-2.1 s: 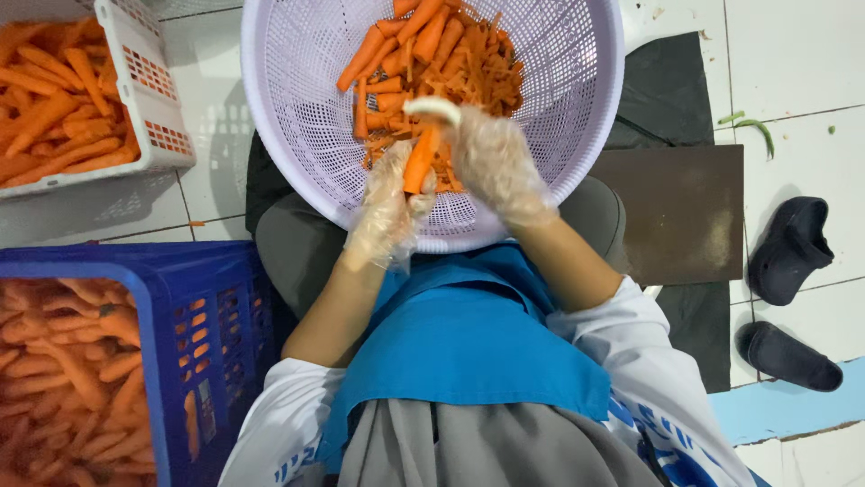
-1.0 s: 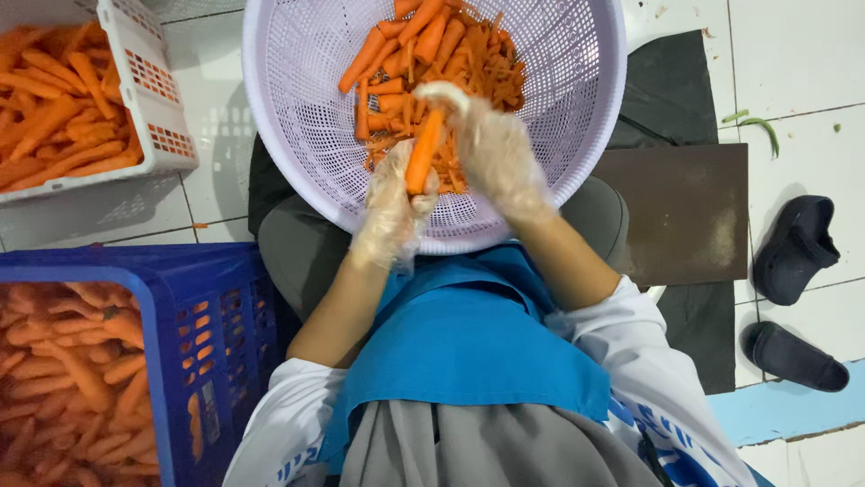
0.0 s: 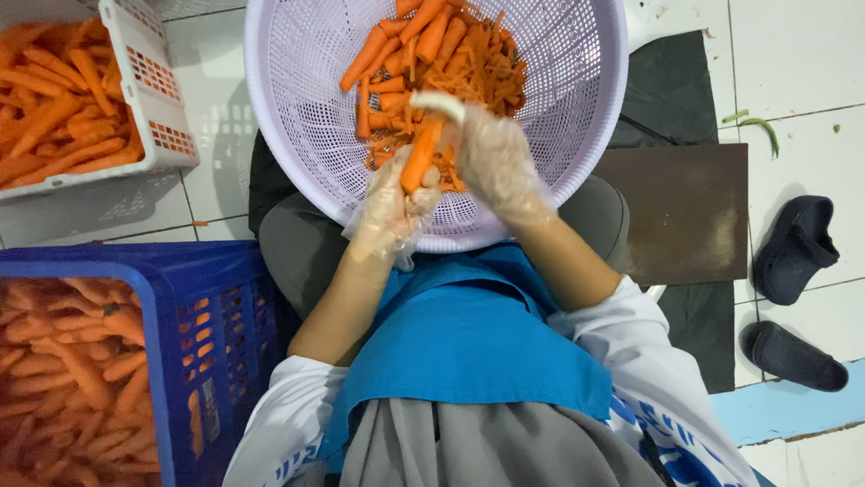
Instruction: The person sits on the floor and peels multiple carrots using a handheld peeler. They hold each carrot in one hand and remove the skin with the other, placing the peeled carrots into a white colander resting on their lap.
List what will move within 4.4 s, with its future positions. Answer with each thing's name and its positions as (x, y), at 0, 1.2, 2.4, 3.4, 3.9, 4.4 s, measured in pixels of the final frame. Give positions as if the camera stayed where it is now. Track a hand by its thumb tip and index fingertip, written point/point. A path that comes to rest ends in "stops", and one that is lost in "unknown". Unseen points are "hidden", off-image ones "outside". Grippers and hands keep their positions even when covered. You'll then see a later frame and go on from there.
white handheld peeler: (439, 106) (473, 80) (597, 63) (497, 54) (423, 154) (430, 139)
short carrot: (423, 153) (439, 163) hidden (452, 154) (427, 150) (426, 153)
left hand: (402, 146)/(429, 149) (410, 135)/(438, 121) (464, 40)/(451, 50) (444, 119)/(470, 103) (403, 125)/(425, 109) (408, 127)/(432, 125)
right hand: (455, 129)/(443, 108) (448, 118)/(450, 117) (591, 79)/(559, 89) (469, 104)/(474, 100) (439, 165)/(445, 158) (443, 153)/(457, 157)

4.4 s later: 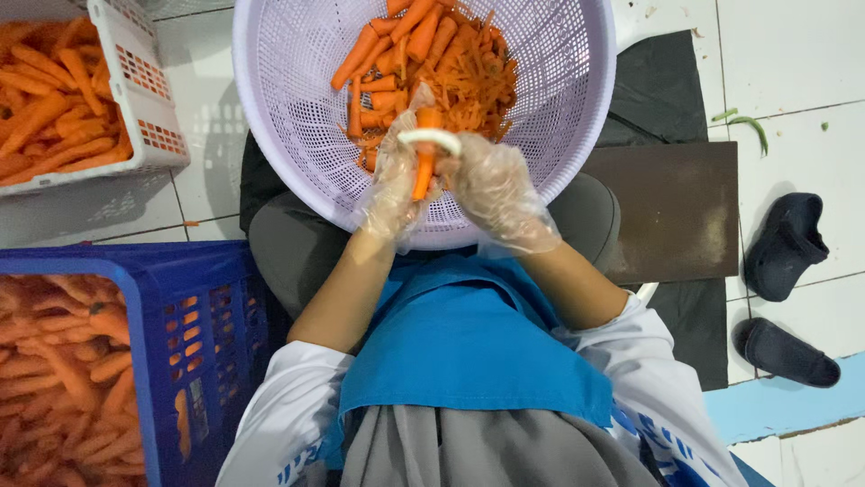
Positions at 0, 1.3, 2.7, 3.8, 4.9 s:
white handheld peeler: (431, 139) (429, 148) (459, 95) (430, 127) (501, 93)
left hand: (408, 127)/(432, 125) (396, 120)/(433, 106) (405, 117)/(432, 115) (409, 124)/(426, 113) unknown
right hand: (445, 154)/(458, 158) (440, 165)/(456, 147) (480, 126)/(481, 123) (455, 136)/(458, 135) (497, 120)/(498, 125)

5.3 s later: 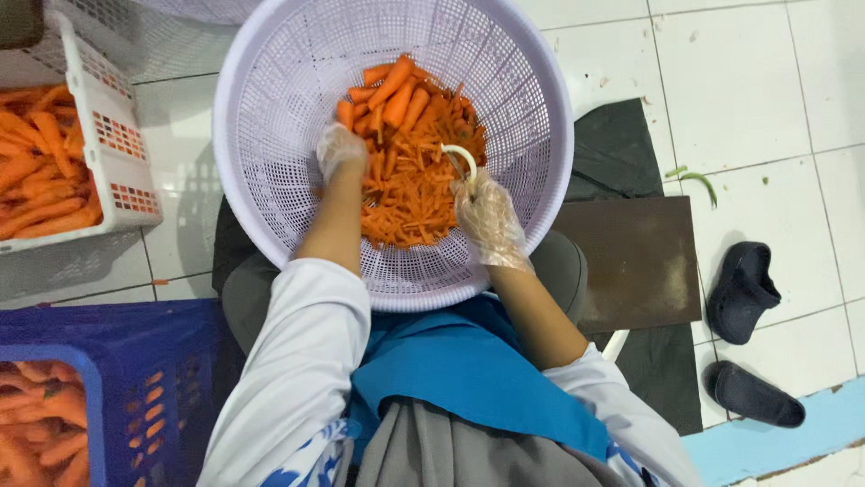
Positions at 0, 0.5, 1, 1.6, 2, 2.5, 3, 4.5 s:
white handheld peeler: (461, 160) (401, 191) (393, 204) (393, 207) (405, 185) (417, 167) (434, 151) (450, 132)
long carrot: (345, 116) (403, 194) (391, 213) (393, 222) (389, 221) (389, 223) (390, 223) (392, 231)
left hand: (380, 103)/(372, 109) (377, 181)/(397, 186) (370, 202)/(396, 199) (365, 206)/(399, 204) (364, 205)/(396, 204) (361, 207)/(403, 205) (368, 208)/(396, 200) (371, 207)/(398, 201)
right hand: (461, 182)/(469, 191) (422, 201)/(424, 194) (422, 207)/(426, 204) (414, 207)/(412, 189) (432, 202)/(431, 200) (441, 183)/(437, 188) (441, 180)/(446, 186) (454, 158)/(448, 164)

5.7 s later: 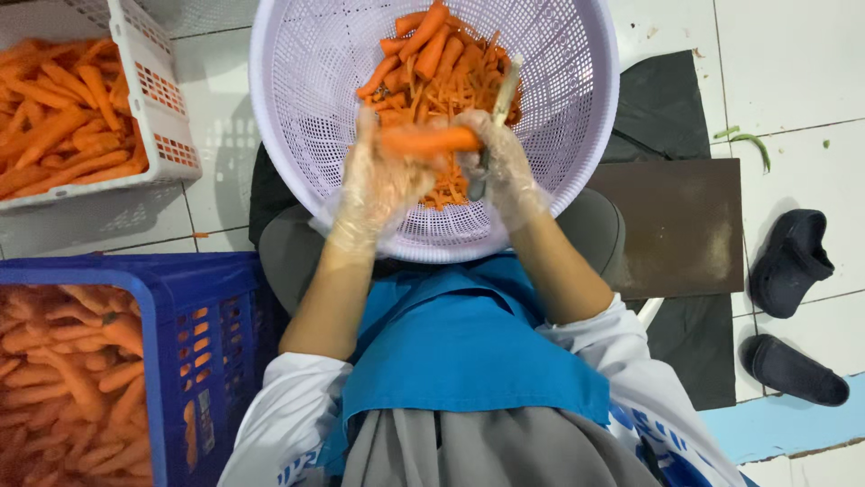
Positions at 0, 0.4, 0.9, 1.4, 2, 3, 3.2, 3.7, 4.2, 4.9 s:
white handheld peeler: (506, 95) (462, 113) (480, 83) (501, 63) (489, 77) (482, 75) (479, 87) (499, 61) (500, 62) (464, 90)
left hand: (384, 122)/(427, 134) (399, 137)/(418, 122) (399, 145)/(431, 144) (403, 150)/(426, 147) (407, 144)/(434, 144) (407, 149)/(426, 155) (411, 144)/(438, 142) (410, 153)/(438, 158) (398, 148)/(428, 142) (393, 147)/(433, 140)
right hand: (464, 118)/(463, 133) (462, 133)/(448, 142) (479, 105)/(478, 110) (503, 89)/(493, 79) (490, 101)/(484, 104) (494, 88)/(492, 100) (488, 107)/(479, 101) (494, 91)/(490, 100) (495, 95)/(493, 101) (476, 114)/(478, 102)

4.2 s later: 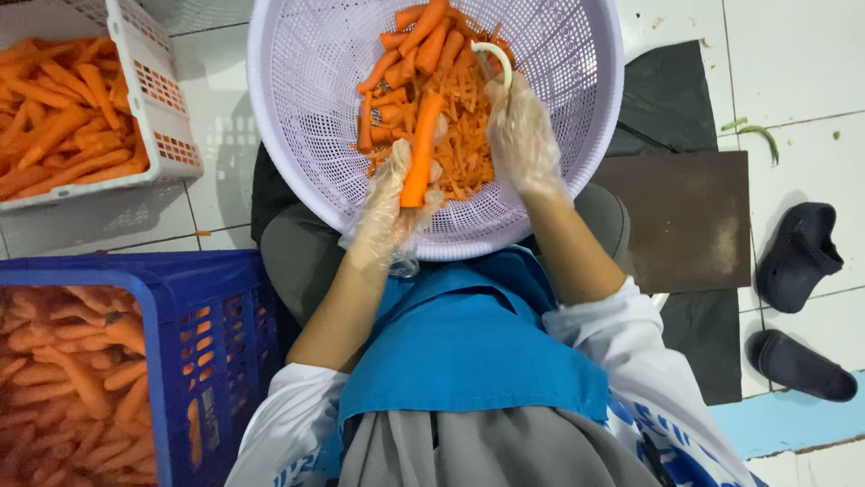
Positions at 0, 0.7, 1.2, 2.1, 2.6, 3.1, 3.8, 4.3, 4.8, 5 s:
white handheld peeler: (493, 61) (458, 90) (502, 91) (507, 70) (500, 88) (436, 125) (485, 63) (453, 88) (442, 101) (484, 61)
long carrot: (422, 150) (415, 152) (140, 57) hidden hidden hidden hidden hidden hidden hidden
tapered carrot: (424, 26) (424, 26) (424, 26) (456, 1) (446, 89) (430, 137) (434, 145) (427, 147) (423, 151) (419, 142)
left hand: (391, 148)/(422, 142) (386, 147)/(427, 140) (191, 44)/(209, 26) (456, 19)/(444, 8) (430, 107)/(418, 80) (401, 129)/(433, 122) (406, 140)/(442, 138) (401, 142)/(420, 150) (399, 138)/(423, 134) (394, 136)/(423, 124)
right hand: (489, 94)/(487, 100) (470, 113)/(471, 102) (507, 106)/(509, 111) (509, 88)/(506, 84) (459, 115)/(462, 104) (452, 130)/(457, 133) (492, 82)/(495, 91) (467, 97)/(469, 105) (452, 116)/(465, 115) (485, 83)/(488, 89)

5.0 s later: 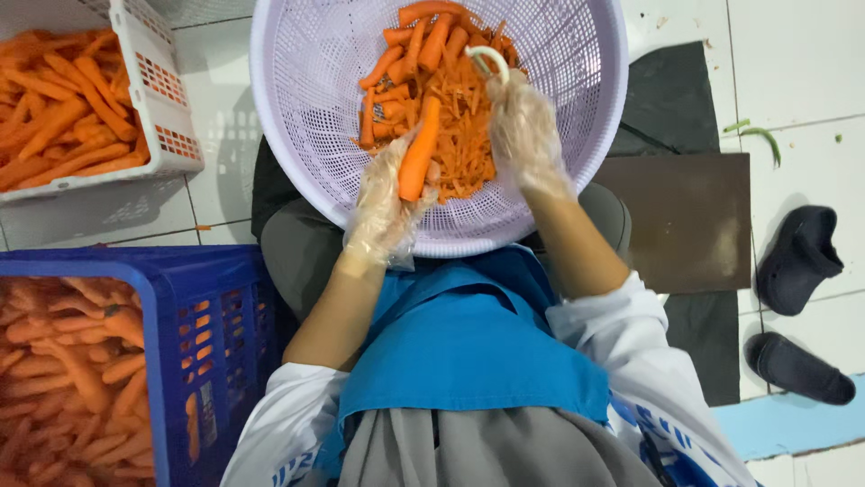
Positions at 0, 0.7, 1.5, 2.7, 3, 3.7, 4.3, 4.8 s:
white handheld peeler: (488, 64) (419, 156) (484, 74) (433, 136) (481, 82) (461, 98) (489, 76) (427, 112)
tapered carrot: (420, 149) (425, 149) (424, 149) (432, 156) (437, 154) (437, 157) (434, 159) (416, 157)
left hand: (395, 141)/(425, 128) (399, 152)/(420, 144) (392, 143)/(439, 143) (404, 122)/(435, 103) (413, 136)/(435, 112) (406, 137)/(436, 140) (403, 149)/(436, 124) (396, 123)/(430, 115)
right hand: (488, 86)/(492, 93) (445, 152)/(447, 143) (484, 94)/(485, 108) (448, 142)/(456, 145) (487, 103)/(480, 116) (476, 116)/(466, 114) (490, 91)/(485, 107) (447, 135)/(452, 125)

